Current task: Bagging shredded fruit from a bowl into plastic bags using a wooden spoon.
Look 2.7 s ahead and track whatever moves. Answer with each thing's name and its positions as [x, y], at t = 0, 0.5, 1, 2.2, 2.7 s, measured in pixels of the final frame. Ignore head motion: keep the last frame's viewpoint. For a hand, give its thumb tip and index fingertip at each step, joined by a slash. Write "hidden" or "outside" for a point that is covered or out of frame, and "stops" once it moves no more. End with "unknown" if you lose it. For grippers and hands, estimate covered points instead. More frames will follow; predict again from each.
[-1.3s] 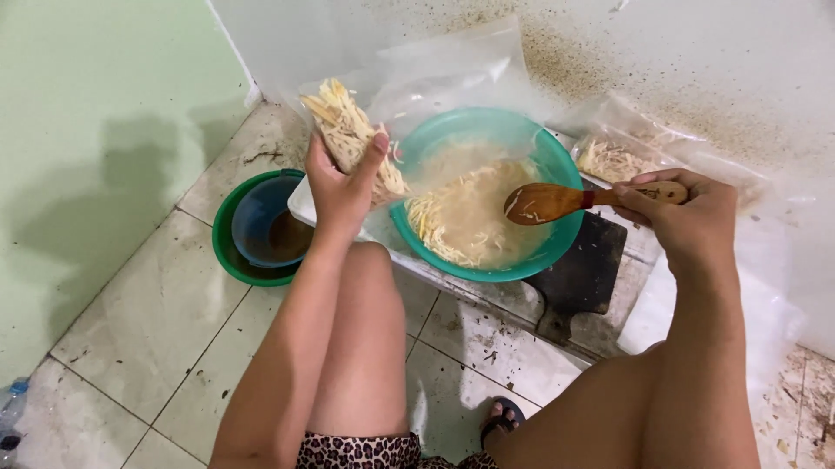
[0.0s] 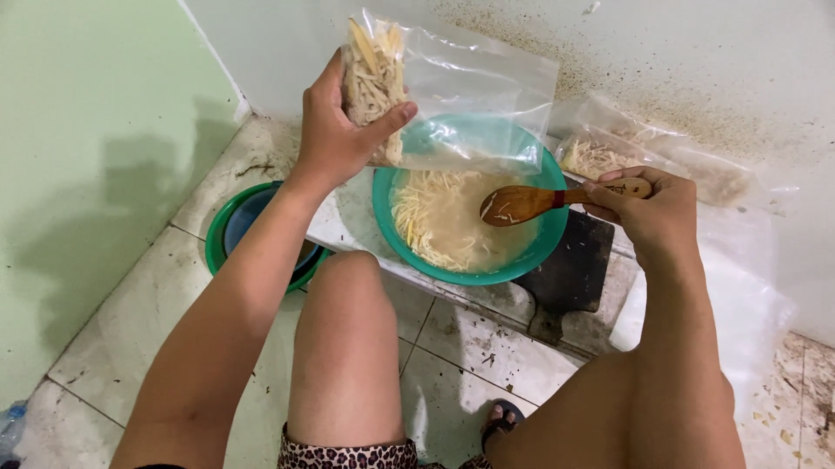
clear plastic bag of shredded fruit: [437, 99] [463, 104] [462, 111] [452, 120] [459, 115]
left hand: [414, 104]/[380, 66] [440, 112]/[410, 74] [440, 121]/[412, 73] [433, 129]/[406, 93] [441, 125]/[412, 89]
right hand: [585, 188]/[601, 184] [583, 187]/[600, 184] [585, 185]/[602, 182] [575, 192]/[585, 187] [577, 194]/[584, 187]

